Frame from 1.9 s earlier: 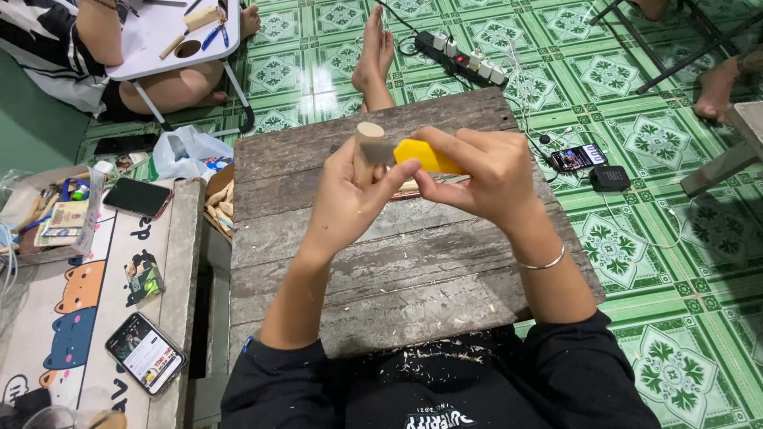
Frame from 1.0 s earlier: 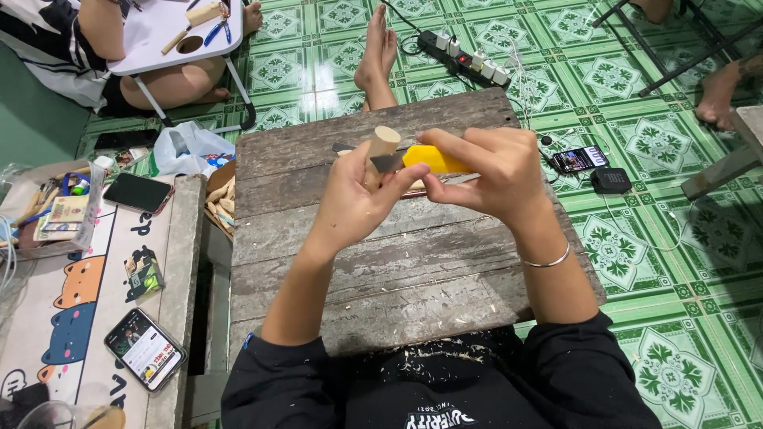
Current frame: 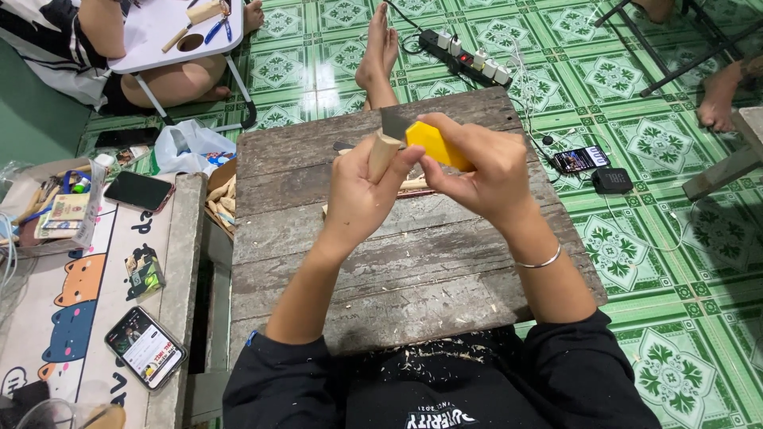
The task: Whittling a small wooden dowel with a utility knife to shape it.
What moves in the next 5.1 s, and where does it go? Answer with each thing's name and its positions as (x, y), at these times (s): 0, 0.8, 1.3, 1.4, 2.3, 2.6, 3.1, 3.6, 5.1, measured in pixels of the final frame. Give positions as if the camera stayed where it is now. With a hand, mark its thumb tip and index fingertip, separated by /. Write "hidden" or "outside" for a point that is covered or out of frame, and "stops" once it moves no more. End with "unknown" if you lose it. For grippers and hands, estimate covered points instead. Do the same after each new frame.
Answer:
short wooden dowel: (380, 157) (378, 140) (365, 143) (367, 144) (373, 140) (372, 133) (374, 134) (378, 141) (376, 127)
yellow utility knife: (432, 143) (430, 142) (418, 145) (420, 143) (420, 156) (420, 147) (423, 155) (429, 153) (423, 142)
left hand: (422, 146)/(399, 176) (424, 151)/(401, 162) (415, 146)/(389, 162) (413, 142)/(395, 158) (412, 169)/(395, 119) (407, 154)/(389, 92) (412, 169)/(386, 87) (415, 167)/(394, 96) (407, 152)/(390, 92)
right hand: (420, 153)/(425, 121) (420, 151)/(420, 123) (408, 154)/(410, 124) (408, 153)/(409, 122) (411, 162)/(415, 136) (412, 153)/(414, 123) (414, 157)/(416, 133) (419, 154)/(419, 127) (412, 147)/(415, 113)

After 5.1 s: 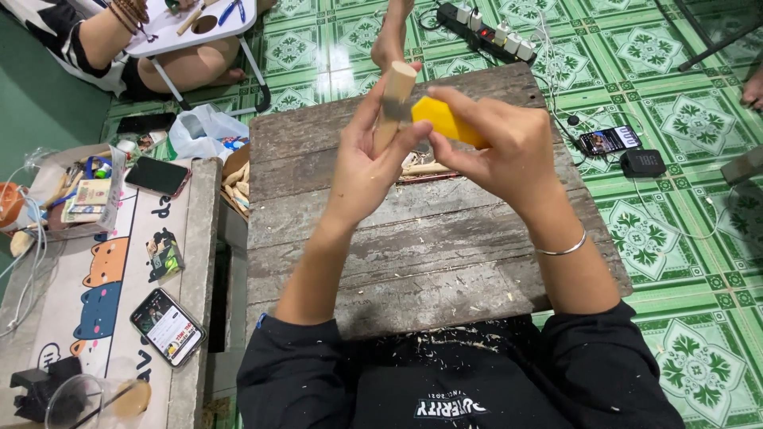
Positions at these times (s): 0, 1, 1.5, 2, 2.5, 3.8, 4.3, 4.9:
short wooden dowel: (392, 105) (390, 93) (382, 97) (393, 117) (388, 120) (388, 114) (380, 111) (376, 112)
yellow utility knife: (442, 120) (438, 123) (433, 120) (430, 137) (434, 128) (435, 129) (432, 124) (433, 121)
left hand: (425, 132)/(407, 67) (424, 128)/(400, 59) (418, 119)/(387, 54) (418, 150)/(405, 98) (433, 130)/(416, 131) (440, 132)/(417, 113) (429, 123)/(405, 112) (427, 116)/(406, 108)
right hand: (430, 126)/(434, 89) (429, 127)/(428, 97) (424, 129)/(428, 91) (427, 143)/(422, 107) (426, 137)/(426, 103) (427, 134)/(427, 104) (424, 132)/(425, 101) (425, 131)/(426, 98)

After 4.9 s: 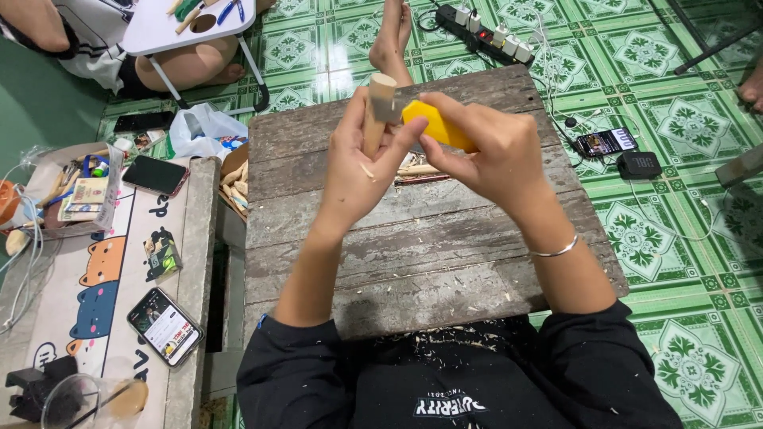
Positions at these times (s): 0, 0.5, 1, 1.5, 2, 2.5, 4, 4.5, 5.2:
short wooden dowel: (377, 114) (377, 120) (376, 126) (390, 135) (388, 135) (384, 132) (383, 126) (382, 114) (382, 127)
yellow utility knife: (433, 124) (433, 130) (435, 128) (440, 141) (441, 140) (431, 143) (435, 133) (461, 113) (433, 137)
left hand: (426, 118)/(406, 111) (433, 125)/(410, 130) (427, 123)/(406, 144) (433, 145)/(411, 151) (440, 148)/(410, 143) (425, 148)/(406, 124) (433, 127)/(415, 86) (377, 115)/(400, 86) (430, 133)/(415, 134)
right hand: (425, 133)/(426, 100) (421, 138)/(425, 106) (423, 136)/(426, 103) (430, 145)/(431, 117) (432, 147)/(434, 116) (425, 151)/(422, 119) (427, 141)/(425, 104) (448, 121)/(463, 88) (426, 145)/(437, 120)

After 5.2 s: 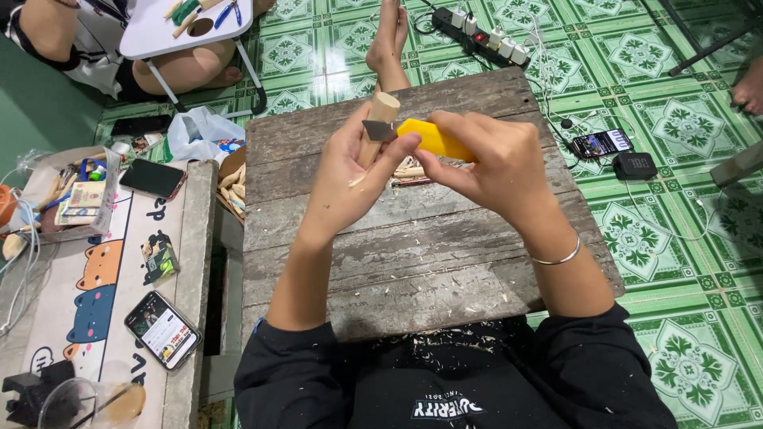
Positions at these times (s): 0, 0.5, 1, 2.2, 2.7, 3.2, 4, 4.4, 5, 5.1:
short wooden dowel: (376, 129) (382, 128) (376, 131) (334, 112) (334, 119) (375, 153) (354, 136) (338, 156) (284, 152) (285, 151)
yellow utility knife: (427, 138) (432, 141) (429, 128) (459, 133) (546, 77) (435, 148) (408, 163) (391, 184) (346, 172) (345, 171)
left hand: (423, 135)/(409, 135) (437, 148)/(409, 133) (423, 128)/(401, 124) (356, 113)/(362, 96) (355, 123)/(356, 104) (418, 205)/(411, 140) (402, 172)/(394, 138) (387, 199)/(383, 163) (342, 188)/(325, 150) (343, 185)/(325, 148)
right hand: (420, 146)/(431, 121) (427, 149)/(435, 120) (429, 142)/(429, 110) (474, 153)/(466, 125) (569, 38)/(526, 72) (434, 170)/(443, 141) (427, 187)/(416, 148) (443, 221)/(421, 153) (481, 126)/(488, 85) (481, 126)/(491, 88)

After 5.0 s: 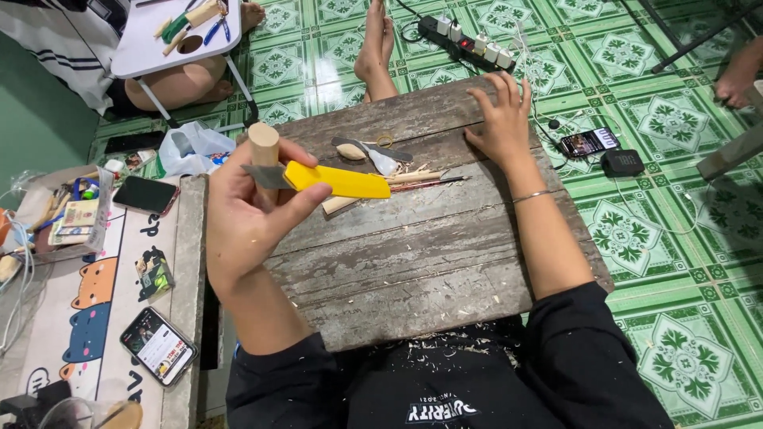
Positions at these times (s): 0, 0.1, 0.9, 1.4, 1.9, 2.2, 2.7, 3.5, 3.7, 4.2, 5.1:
short wooden dowel: (265, 164) (266, 163) (285, 165) (286, 167) (294, 167) (289, 166) (286, 168) (300, 168) (296, 167) (295, 168) (327, 156)
yellow utility knife: (328, 181) (327, 180) (342, 185) (343, 187) (349, 187) (345, 187) (342, 187) (352, 188) (350, 187) (348, 188) (384, 176)
left hand: (325, 197)/(305, 160) (326, 194)/(306, 159) (343, 199)/(326, 165) (343, 203)/(327, 167) (351, 203)/(335, 167) (347, 202)/(332, 168) (344, 204)/(328, 168) (354, 202)/(340, 169) (352, 203)/(337, 169) (350, 203)/(337, 169) (374, 192)/(363, 139)
right hand: (467, 130)/(472, 90) (468, 130)/(475, 92) (523, 88)/(494, 94) (492, 105)/(479, 102) (465, 120)/(459, 115) (462, 125)/(455, 122) (461, 126)/(455, 124) (453, 121)/(449, 122) (454, 125)/(451, 127) (455, 128)/(449, 128) (387, 200)/(381, 158)

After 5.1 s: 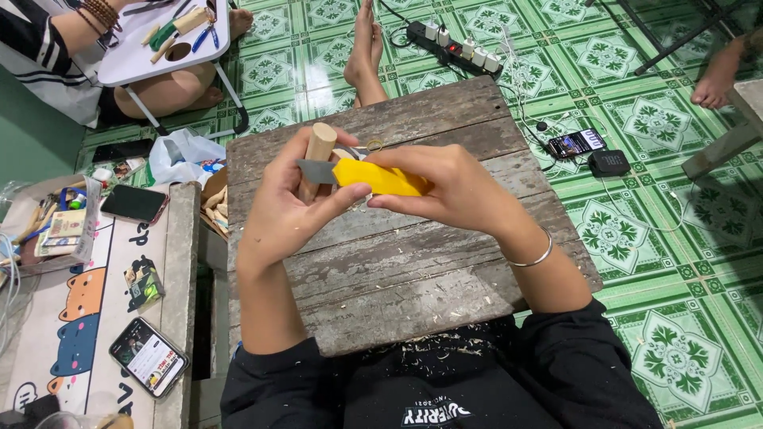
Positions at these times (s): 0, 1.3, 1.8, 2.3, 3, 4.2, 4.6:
short wooden dowel: (316, 161) (317, 160) (319, 153) (330, 146) (336, 125) (331, 123) (340, 125)
yellow utility knife: (373, 179) (374, 176) (374, 164) (381, 142) (378, 120) (384, 130) (390, 130)
left hand: (363, 195)/(351, 143) (361, 195)/(347, 161) (361, 176)/(349, 146) (380, 140)/(353, 171) (368, 110)/(356, 144) (366, 118)/(353, 103) (380, 132)/(361, 94)
right hand: (376, 203)/(369, 162) (384, 192)/(372, 151) (378, 180)/(371, 134) (376, 164)/(376, 116) (371, 139)/(368, 103) (384, 147)/(379, 110) (392, 144)/(386, 108)

